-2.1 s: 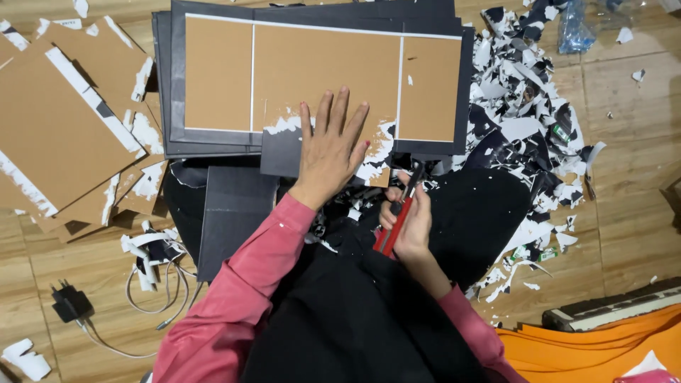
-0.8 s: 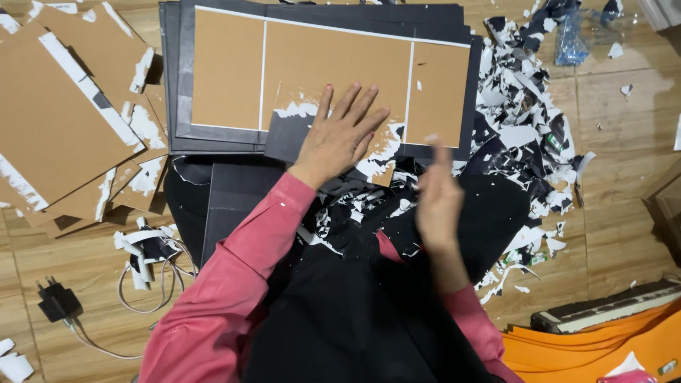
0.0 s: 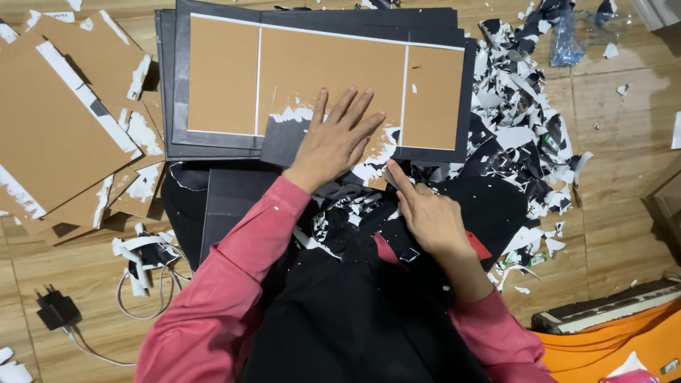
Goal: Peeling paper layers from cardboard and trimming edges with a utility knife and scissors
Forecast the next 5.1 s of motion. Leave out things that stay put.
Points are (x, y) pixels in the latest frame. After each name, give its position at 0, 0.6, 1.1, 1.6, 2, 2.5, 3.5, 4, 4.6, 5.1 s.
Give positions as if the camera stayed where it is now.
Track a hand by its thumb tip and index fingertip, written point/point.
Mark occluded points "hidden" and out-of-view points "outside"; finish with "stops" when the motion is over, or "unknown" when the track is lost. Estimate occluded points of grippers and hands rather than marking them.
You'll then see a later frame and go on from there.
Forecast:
red utility knife: (436, 215) (431, 219) (429, 209) (433, 220) (428, 212) (425, 215) (415, 96) (504, 149) stops
right hand: (398, 195)/(388, 165) (401, 205)/(392, 170) (400, 192)/(396, 178) (396, 214)/(385, 180) (389, 208)/(371, 180) (388, 208)/(382, 173) (377, 83)/(377, 39) outside outside (457, 60)/(464, 10)

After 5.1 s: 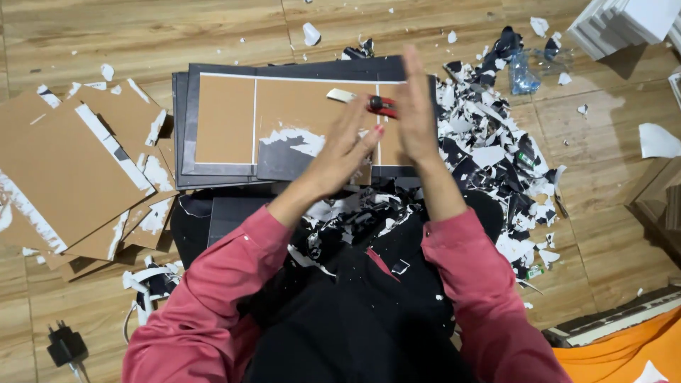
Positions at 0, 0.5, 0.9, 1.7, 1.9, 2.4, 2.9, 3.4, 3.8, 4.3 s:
red utility knife: (380, 105) (379, 104) (397, 110) (390, 201) (401, 192) (412, 180) (449, 175) (405, 176) (429, 187) (411, 198)
small cardboard piece with torn black and white paper: (315, 151) (313, 151) (315, 146) (318, 154) (323, 170) (345, 184) (346, 180) (358, 191) (355, 179) (337, 127)
left hand: (376, 133)/(366, 96) (324, 181)/(304, 131) (317, 185)/(315, 136) (334, 172)/(332, 135) (314, 161)/(302, 116) (338, 168)/(333, 174) (331, 173)/(327, 181) (347, 183)/(345, 189) (338, 178)/(336, 184) (309, 135)/(313, 142)
right hand: (402, 84)/(407, 50) (368, 107)/(359, 89) (378, 113)/(378, 93) (374, 183)/(375, 182) (382, 185)/(385, 187) (381, 173)/(410, 158) (431, 159)/(436, 162) (386, 165)/(390, 166) (429, 155)/(427, 160) (423, 175)/(410, 168)

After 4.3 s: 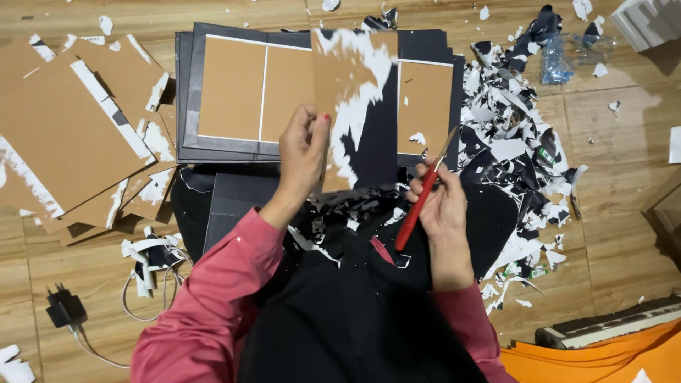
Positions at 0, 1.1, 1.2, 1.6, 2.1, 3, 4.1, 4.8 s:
red utility knife: (426, 191) (415, 221) (415, 213) (414, 220) (406, 216) (407, 212) (484, 174) (412, 222)
small cardboard piece with torn black and white paper: (354, 111) (339, 135) (338, 135) (343, 137) (340, 136) (348, 132) (347, 132) (344, 144)
left hand: (323, 117)/(326, 124) (314, 160)/(286, 126) (312, 149)/(299, 119) (338, 101)/(337, 71) (339, 101)/(337, 68) (345, 102)/(339, 69) (346, 103)/(339, 70) (347, 114)/(349, 81)
right hand: (440, 168)/(427, 159) (416, 197)/(410, 170) (416, 192)/(414, 163) (376, 202)/(367, 170) (370, 200)/(356, 173) (394, 197)/(393, 166) (480, 155)/(489, 126) (377, 205)/(365, 179)

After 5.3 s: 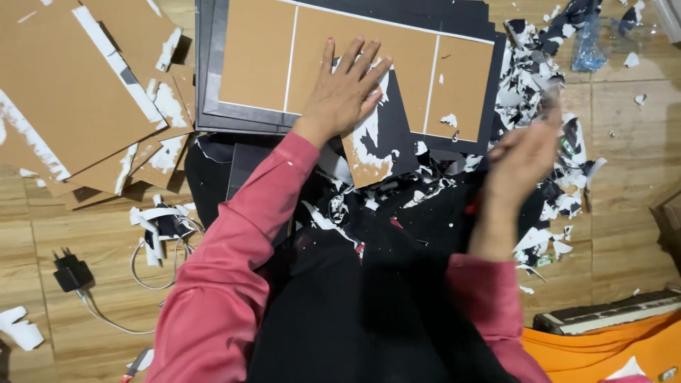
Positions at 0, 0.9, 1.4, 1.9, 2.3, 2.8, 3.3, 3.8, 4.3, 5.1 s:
red utility knife: (513, 155) (423, 199) (439, 191) (438, 191) (433, 191) (533, 165) (440, 214) (477, 174) (451, 204) (448, 208)
left hand: (383, 96)/(391, 59) (393, 114)/(403, 65) (405, 116)/(396, 74) (407, 122)/(422, 89) (404, 124)/(423, 95) (405, 136)/(423, 123) (407, 129)/(427, 98) (401, 138)/(428, 113) (392, 96)/(360, 42) (410, 94)/(411, 39)
right hand: (533, 128)/(547, 102) (425, 176)/(423, 157) (430, 177)/(439, 149) (428, 175)/(435, 145) (425, 172)/(431, 147) (508, 146)/(521, 117) (419, 192)/(426, 160) (478, 152)/(484, 127) (437, 184)/(440, 151) (415, 185)/(414, 157)

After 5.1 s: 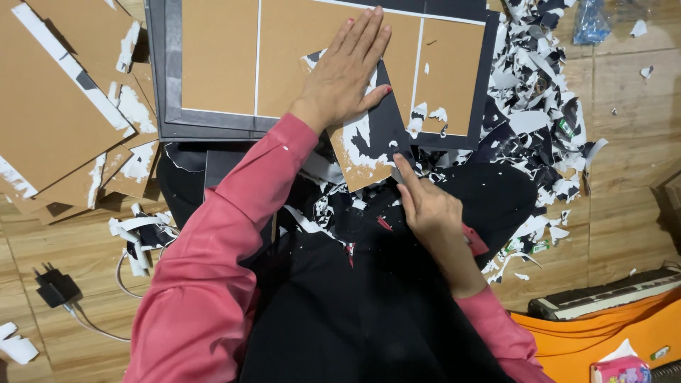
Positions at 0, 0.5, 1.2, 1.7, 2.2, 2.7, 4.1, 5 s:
red utility knife: (436, 211) (510, 173) (426, 191) (429, 212) (488, 176) (429, 201) (433, 183) (446, 229)
small cardboard piece with torn black and white paper: (359, 120) (357, 119) (360, 118) (362, 120) (360, 117) (360, 119) (357, 150) (351, 215)
left hand: (393, 88)/(391, 26) (392, 94)/(393, 32) (394, 94)/(394, 33) (396, 95)/(395, 31) (395, 96)/(395, 32) (396, 93)/(391, 29) (421, 125)/(397, 118) (400, 173)/(376, 185)
right hand: (402, 186)/(400, 157) (495, 147)/(503, 115) (432, 166)/(427, 153) (415, 190)/(421, 155) (479, 154)/(488, 129) (416, 175)/(412, 151) (432, 178)/(433, 152) (429, 220)/(421, 190)

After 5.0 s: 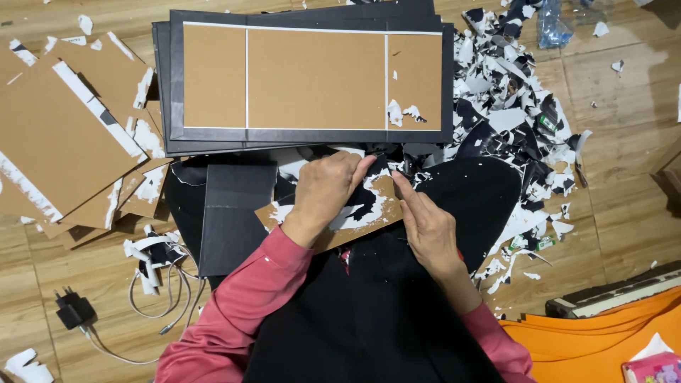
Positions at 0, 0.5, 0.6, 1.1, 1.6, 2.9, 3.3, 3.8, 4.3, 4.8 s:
red utility knife: (421, 210) (418, 202) (422, 210) (413, 214) (415, 216) (418, 187) (427, 177) (403, 185) (369, 215) (354, 243)
small cardboard piece with torn black and white paper: (332, 204) (340, 235) (342, 229) (321, 209) (323, 201) (325, 223) (347, 198) (326, 199) (298, 180) (296, 186)
left hand: (371, 160)/(353, 176) (369, 183)/(368, 195) (365, 179)/(365, 196) (359, 159)/(342, 180) (366, 154)/(344, 174) (361, 172)/(367, 186) (344, 163)/(372, 186) (317, 180)/(325, 177) (269, 171)/(273, 171) (268, 159)/(274, 157)
right hand: (405, 203)/(394, 176) (413, 184)/(400, 154) (421, 179)/(408, 150) (385, 199)/(383, 197) (396, 188)/(390, 197) (390, 170)/(393, 150) (402, 168)/(400, 165) (381, 175)/(376, 173) (346, 210)/(344, 190) (331, 241)/(328, 228)

